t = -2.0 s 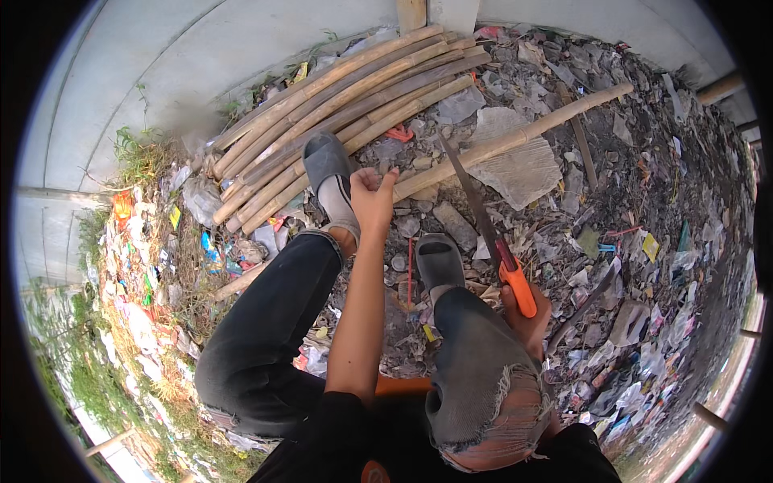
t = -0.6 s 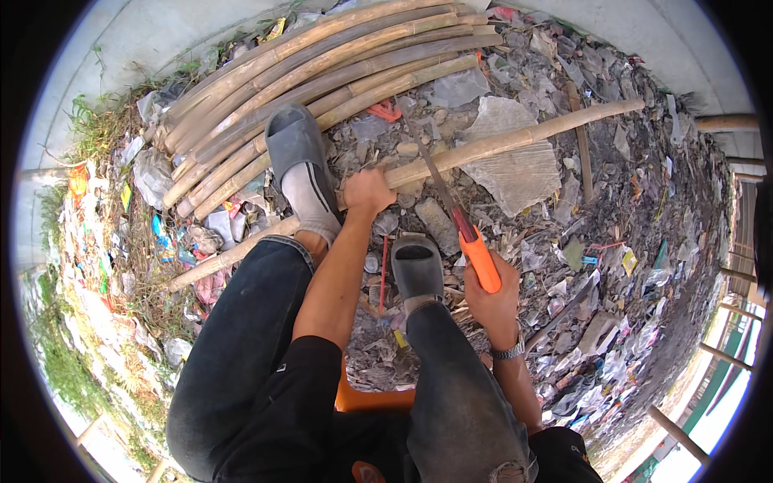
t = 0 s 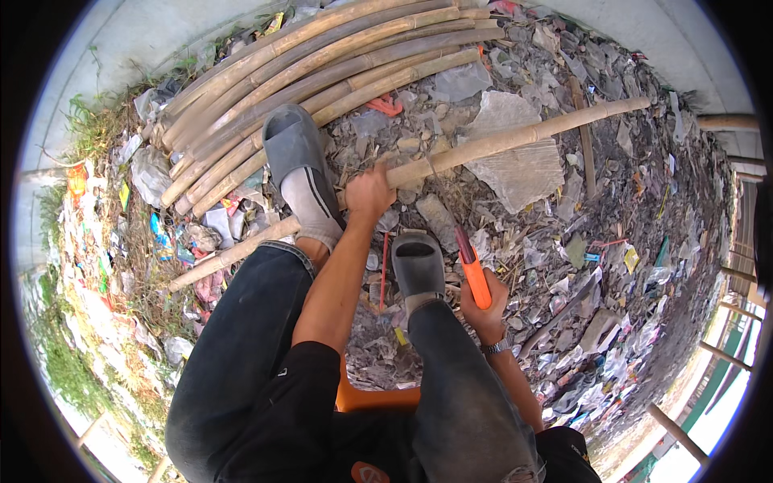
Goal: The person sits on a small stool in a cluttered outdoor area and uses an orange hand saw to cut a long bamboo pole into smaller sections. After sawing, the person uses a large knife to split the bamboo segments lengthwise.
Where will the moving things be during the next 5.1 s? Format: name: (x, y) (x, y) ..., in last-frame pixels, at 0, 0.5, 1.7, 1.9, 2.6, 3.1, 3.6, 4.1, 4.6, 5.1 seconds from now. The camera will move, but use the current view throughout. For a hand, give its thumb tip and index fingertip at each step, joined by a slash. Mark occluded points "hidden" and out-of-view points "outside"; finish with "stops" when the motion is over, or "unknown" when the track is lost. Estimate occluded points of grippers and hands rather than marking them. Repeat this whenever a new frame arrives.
orange-handled hand saw: (460, 234) (450, 226) (489, 283) (490, 283) (474, 208) (484, 302) (483, 308) (474, 249) (484, 301) (486, 330)
long bamboo pole: (415, 171) (418, 186) (443, 193) (443, 194) (449, 193) (444, 192) (439, 191) stops
left hand: (391, 185)/(381, 173) (394, 203)/(385, 191) (420, 207)/(409, 194) (420, 208)/(407, 196) (422, 208)/(410, 195) (419, 206)/(408, 194) stops
right hand: (467, 282)/(474, 286) (455, 271)/(466, 280) (489, 332)/(496, 335) (488, 327)/(495, 331) (474, 265)/(481, 267) (483, 350)/(489, 349) (481, 354)/(488, 353) (473, 305)/(482, 296) (483, 344)/(490, 346) (484, 368)/(489, 366)

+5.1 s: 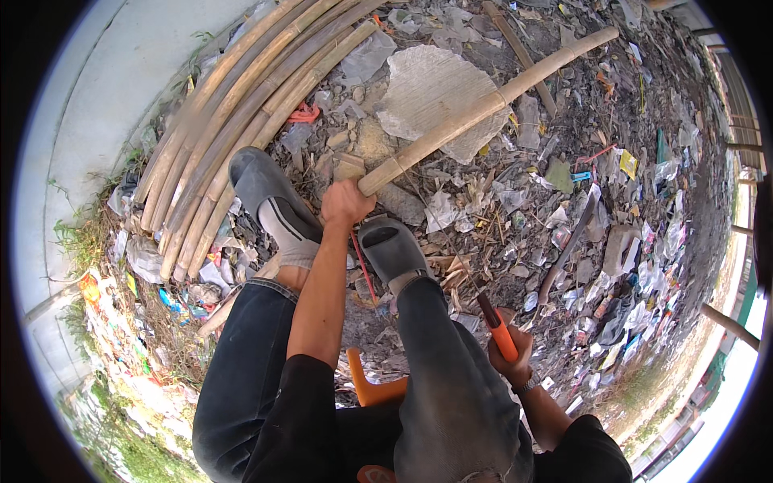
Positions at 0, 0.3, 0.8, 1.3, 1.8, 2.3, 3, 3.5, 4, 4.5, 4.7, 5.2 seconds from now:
orange-handled hand saw: (479, 293) (405, 175) (410, 182) (438, 211) (416, 187) (424, 205) (481, 236) (530, 78) (439, 209) (455, 232) (445, 212) (408, 175)
long bamboo pole: (389, 170) (398, 168) (393, 171) (395, 165) (400, 163) (401, 163) (384, 158) (383, 156) (384, 157) (382, 160) (380, 149) (371, 160)
left hand: (371, 194)/(359, 185) (375, 195)/(363, 185) (374, 192)/(360, 183) (371, 190)/(358, 181) (370, 194)/(356, 186) (371, 193)/(357, 187) (360, 185)/(345, 177) (359, 186)/(344, 179) (376, 186)/(352, 180) (361, 166)/(352, 181) (350, 152)/(347, 166) (334, 164)/(334, 168)
right hand: (490, 333)/(494, 330) (434, 240)/(441, 233) (442, 256)/(448, 239) (456, 266)/(460, 251) (436, 267)/(444, 255) (444, 276)/(450, 261) (518, 285)/(523, 284) (564, 261)/(575, 232) (462, 276)/(472, 279) (478, 294)/(488, 301) (468, 272)/(477, 275) (445, 241)/(457, 245)

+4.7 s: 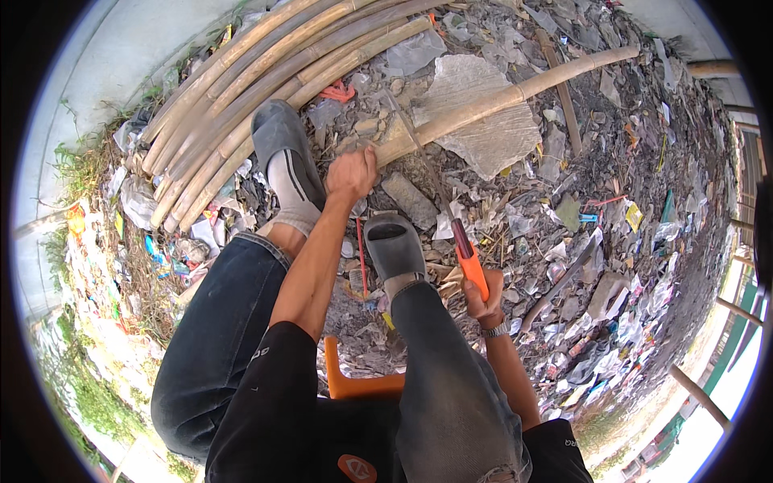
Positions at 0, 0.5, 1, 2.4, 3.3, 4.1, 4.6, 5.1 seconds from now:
orange-handled hand saw: (455, 222) (439, 179) (440, 188) (454, 232) (455, 232) (444, 194) (430, 175) (433, 158)
long bamboo pole: (402, 145) (391, 153) (395, 155) (408, 161) (412, 155) (415, 164) (412, 171) (407, 165)
left hand: (373, 141)/(365, 154) (354, 148)/(351, 152) (358, 151)/(360, 154) (392, 178)/(379, 167) (399, 175)/(378, 165) (393, 183)/(380, 172) (397, 187)/(383, 175) (394, 183)/(379, 169)
right hand: (465, 285)/(473, 290) (462, 252)/(471, 258) (462, 262)/(470, 266) (456, 290)/(464, 291) (466, 294)/(472, 298) (453, 243)/(458, 239) (446, 231)/(463, 242) (459, 198)/(477, 205)

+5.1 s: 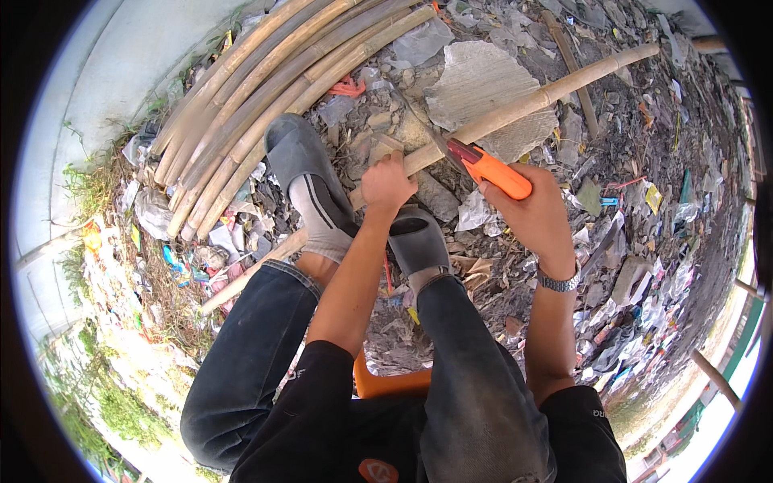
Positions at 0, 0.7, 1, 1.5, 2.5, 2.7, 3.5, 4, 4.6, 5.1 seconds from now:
orange-handled hand saw: (453, 149) (459, 167) (565, 46) (488, 228) (499, 199) (502, 164) (501, 204) (551, 71) (497, 220) (493, 224)
long bamboo pole: (425, 156) (429, 157) (427, 154) (425, 155) (426, 151) (417, 147) (421, 153) (422, 146) (450, 186) (430, 152)
left hand: (413, 175)/(397, 162) (410, 180)/(397, 170) (410, 178)/(400, 177) (408, 179)/(390, 168) (403, 175)/(385, 166) (397, 171)/(378, 162) (404, 179)/(386, 166) (395, 175)/(389, 172) (426, 201)/(415, 188) (416, 169)/(404, 153)
right hand: (483, 188)/(501, 195) (470, 224)/(482, 223) (606, 137)/(601, 118) (504, 286)/(510, 291) (524, 265)/(541, 262) (541, 218)/(560, 199) (526, 277)/(540, 265) (584, 176)/(593, 168) (509, 289)/(521, 286) (503, 289)/(515, 289)

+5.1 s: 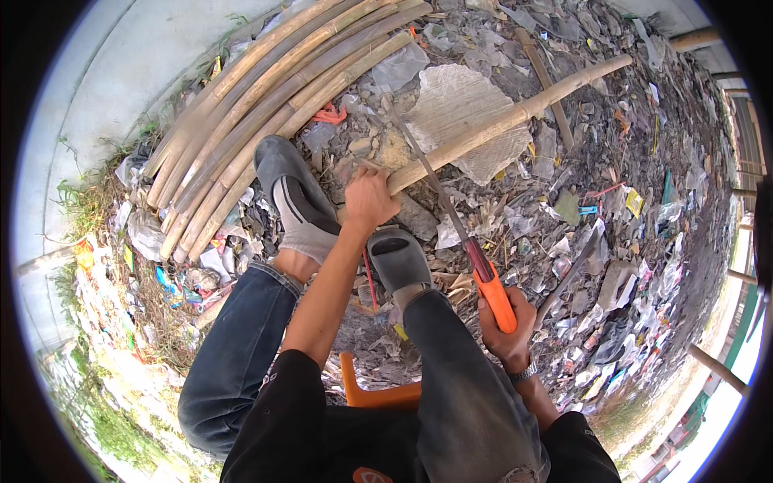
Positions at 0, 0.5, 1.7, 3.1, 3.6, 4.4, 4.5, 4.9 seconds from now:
orange-handled hand saw: (467, 242) (472, 236) (478, 254) (462, 245) (441, 213) (448, 196) (493, 202) (466, 225)
left hand: (395, 192)/(383, 177) (406, 197)/(382, 189) (390, 198)/(372, 193) (373, 179)/(364, 194) (372, 181)/(367, 198) (363, 176)/(357, 192) (366, 174)/(360, 191) (370, 173)/(365, 190)
right hand: (481, 302)/(492, 302) (481, 297)/(496, 293) (486, 292)/(489, 290) (475, 294)/(479, 291) (460, 264)/(464, 254) (484, 258)/(500, 258) (522, 276)/(539, 276) (487, 280)/(499, 288)

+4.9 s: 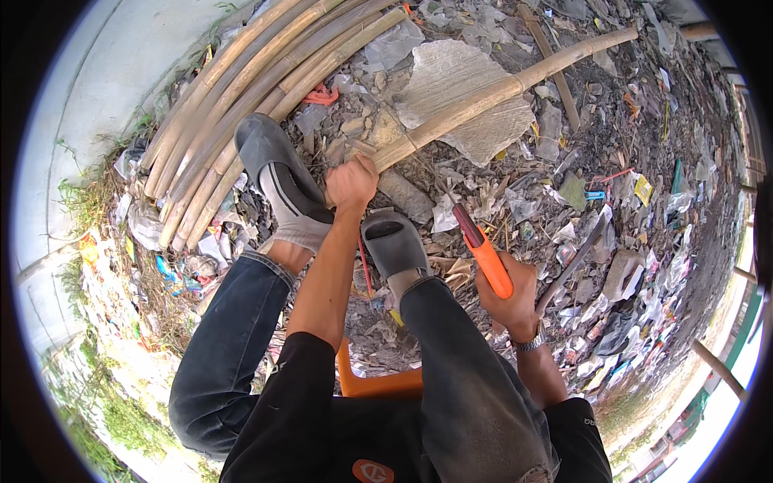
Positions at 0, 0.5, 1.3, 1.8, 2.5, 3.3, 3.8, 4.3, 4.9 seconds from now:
orange-handled hand saw: (458, 208) (444, 203) (417, 155) (441, 196) (494, 258) (474, 254) (502, 212) (446, 158) (485, 294)
left hand: (362, 155)/(358, 172) (359, 149)/(356, 166) (361, 160)/(358, 165) (388, 177)/(365, 166) (391, 173)/(369, 158) (381, 182)/(372, 168) (377, 177)/(369, 166) stops
right hand: (481, 268)/(494, 276) (475, 263)/(481, 264) (450, 215)/(471, 209) (462, 256)/(477, 252) (502, 321)/(515, 321) (484, 307)/(499, 312) (512, 261)/(525, 270) (503, 226)/(518, 191) (487, 325)/(494, 319)

